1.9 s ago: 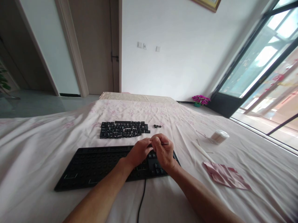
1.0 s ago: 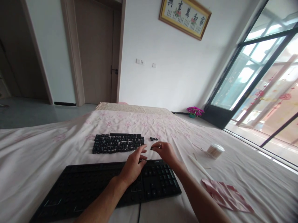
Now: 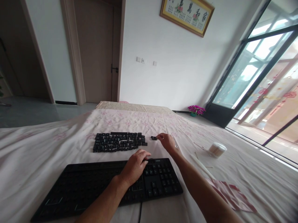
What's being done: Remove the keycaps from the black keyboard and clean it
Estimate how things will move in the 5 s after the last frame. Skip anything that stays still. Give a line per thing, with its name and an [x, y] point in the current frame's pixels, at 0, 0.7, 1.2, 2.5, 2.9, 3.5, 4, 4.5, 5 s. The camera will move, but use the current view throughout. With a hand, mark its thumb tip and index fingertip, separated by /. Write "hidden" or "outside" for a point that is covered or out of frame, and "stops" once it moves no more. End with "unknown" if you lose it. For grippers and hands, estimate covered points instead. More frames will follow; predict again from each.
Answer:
thin metal keycap puller: [176, 146] [160, 162] [155, 158] [157, 154] [155, 159] [155, 160] hidden hidden hidden
black keycap: hidden hidden hidden hidden hidden [152, 161] [150, 158] [162, 141] [159, 139]
left hand: [145, 162]/[152, 157] [150, 167]/[155, 164] [150, 167]/[156, 164] [151, 167]/[154, 164] [154, 164]/[156, 164] [149, 164]/[155, 158] [149, 161]/[150, 146] [148, 164]/[155, 153] [148, 164]/[155, 155]
right hand: [158, 136]/[158, 138] [163, 144]/[159, 152] [155, 146]/[152, 154] [154, 148]/[152, 156] [158, 147]/[154, 154] [161, 148]/[156, 154] [154, 161]/[149, 160] [164, 141]/[163, 141] [161, 140]/[160, 139]

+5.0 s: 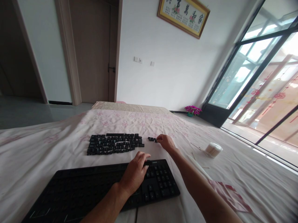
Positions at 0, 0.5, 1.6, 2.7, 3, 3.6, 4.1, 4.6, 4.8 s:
right hand: [158, 141]/[158, 140] [158, 138]/[158, 139] [154, 136]/[153, 137] [155, 136]/[154, 136] [155, 136]/[154, 135] [151, 136]/[150, 136] [152, 136]/[151, 136] stops

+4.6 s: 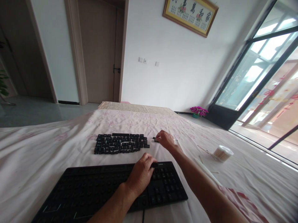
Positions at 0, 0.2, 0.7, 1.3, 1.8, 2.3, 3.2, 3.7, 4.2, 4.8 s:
black keyboard: [115, 188] [115, 188] [115, 188] [115, 188] [123, 187] [119, 185] [117, 189] [119, 187] [115, 191] [114, 189]
thin metal keycap puller: [176, 141] [177, 142] [182, 146] [186, 153] hidden hidden hidden hidden hidden [153, 177]
left hand: [152, 168]/[159, 165] [151, 169]/[159, 165] [151, 170]/[158, 165] [151, 168]/[160, 164] [120, 175]/[123, 163] unknown
right hand: [158, 138]/[157, 139] [159, 137]/[158, 138] [164, 140]/[163, 139] [167, 145]/[166, 142] [181, 168]/[176, 165] [184, 172]/[178, 167] [183, 170]/[179, 165] [181, 168]/[178, 166] [185, 162]/[176, 162] [156, 156]/[151, 171]

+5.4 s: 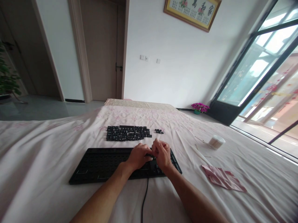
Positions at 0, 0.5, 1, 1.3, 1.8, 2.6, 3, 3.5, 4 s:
thin metal keycap puller: [156, 153] [156, 153] [161, 142] hidden hidden hidden hidden hidden [162, 150]
black keycap: hidden hidden hidden [152, 150] [148, 148] [159, 134] stops
left hand: [151, 159]/[154, 157] [151, 154]/[153, 155] [152, 159]/[154, 156] [151, 158]/[151, 155] [148, 151]/[146, 143] [146, 151]/[150, 143] [147, 151]/[151, 146] [147, 151]/[151, 149] [148, 155]/[153, 152]
right hand: [156, 139]/[156, 153] [162, 140]/[159, 154] [154, 139]/[154, 147] [155, 149]/[157, 153] [152, 150]/[149, 150] [161, 133]/[159, 132] [159, 133]/[157, 132] [160, 125]/[159, 130] [162, 136]/[159, 144]

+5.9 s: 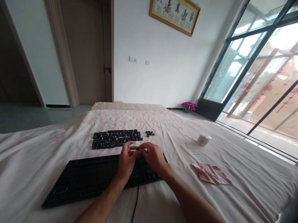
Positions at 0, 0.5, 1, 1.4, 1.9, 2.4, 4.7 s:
thin metal keycap puller: hidden hidden hidden hidden hidden [161, 141] [156, 158]
black keycap: [139, 150] [142, 150] [152, 136] stops
left hand: [139, 149]/[134, 143] [141, 153]/[137, 143] [140, 157]/[142, 148] [140, 157]/[143, 148] [140, 157]/[144, 152] [141, 157]/[145, 153] [147, 158]/[149, 160]
right hand: [142, 149]/[139, 149] [145, 149]/[144, 148] [154, 136]/[153, 136] [153, 135]/[153, 134] [154, 135]/[153, 134] [161, 129]/[156, 133] [150, 153]/[148, 165]

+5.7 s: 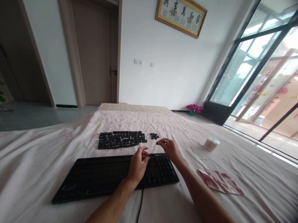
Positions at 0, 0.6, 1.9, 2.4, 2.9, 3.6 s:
black keyboard: [117, 173] [117, 173] [110, 177] [99, 182] stops
thin metal keycap puller: [165, 143] hidden hidden [159, 161] [139, 173] [136, 174]
left hand: [148, 157]/[148, 149] [148, 157]/[149, 151] [98, 163]/[100, 159] [114, 164]/[118, 161] [128, 170]/[135, 169] [130, 175]/[133, 173]
right hand: [160, 142]/[159, 143] [161, 138]/[161, 138] [165, 155]/[162, 152] [159, 146]/[153, 144] [141, 157]/[135, 160] [130, 166]/[126, 173]

